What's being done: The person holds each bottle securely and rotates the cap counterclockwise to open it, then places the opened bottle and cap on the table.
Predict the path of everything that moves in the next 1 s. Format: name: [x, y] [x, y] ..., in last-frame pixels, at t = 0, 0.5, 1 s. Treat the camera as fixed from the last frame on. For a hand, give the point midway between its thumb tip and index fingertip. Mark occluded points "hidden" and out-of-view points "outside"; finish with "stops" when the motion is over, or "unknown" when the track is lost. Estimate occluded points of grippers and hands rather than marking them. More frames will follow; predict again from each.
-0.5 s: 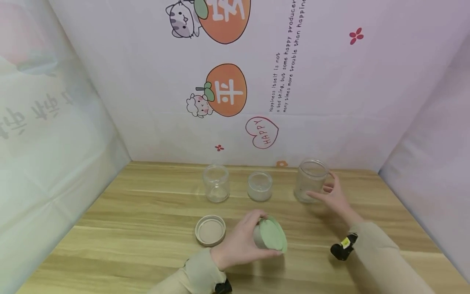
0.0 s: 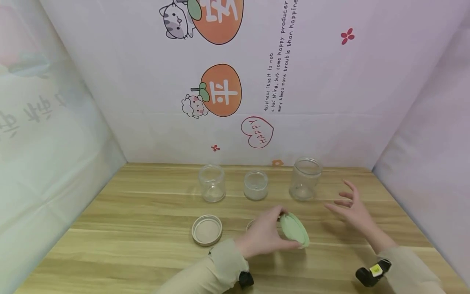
light green lid: [295, 229] [310, 235] [310, 235]
left hand: [300, 230] [316, 234] [315, 235]
right hand: [341, 192] [347, 199] [346, 202]

